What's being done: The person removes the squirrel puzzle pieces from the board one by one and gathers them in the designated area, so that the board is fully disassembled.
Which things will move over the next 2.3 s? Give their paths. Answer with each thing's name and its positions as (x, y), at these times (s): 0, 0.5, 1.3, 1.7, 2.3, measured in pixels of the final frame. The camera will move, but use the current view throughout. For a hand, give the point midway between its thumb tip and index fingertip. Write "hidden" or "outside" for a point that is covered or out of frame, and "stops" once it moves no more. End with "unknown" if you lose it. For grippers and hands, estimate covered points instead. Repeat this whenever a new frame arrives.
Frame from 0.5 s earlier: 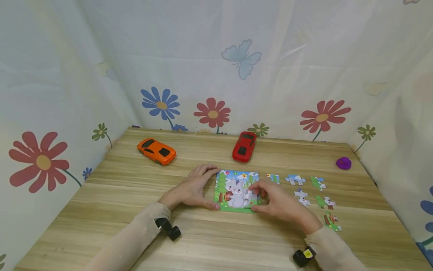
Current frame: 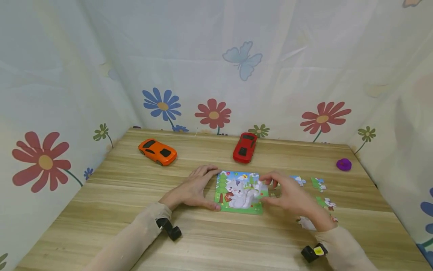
white and green jigsaw piece: (261, 191) (279, 187) (284, 210) (282, 213) (283, 218)
right hand: (255, 189) (272, 186) (277, 208) (275, 212) (274, 215)

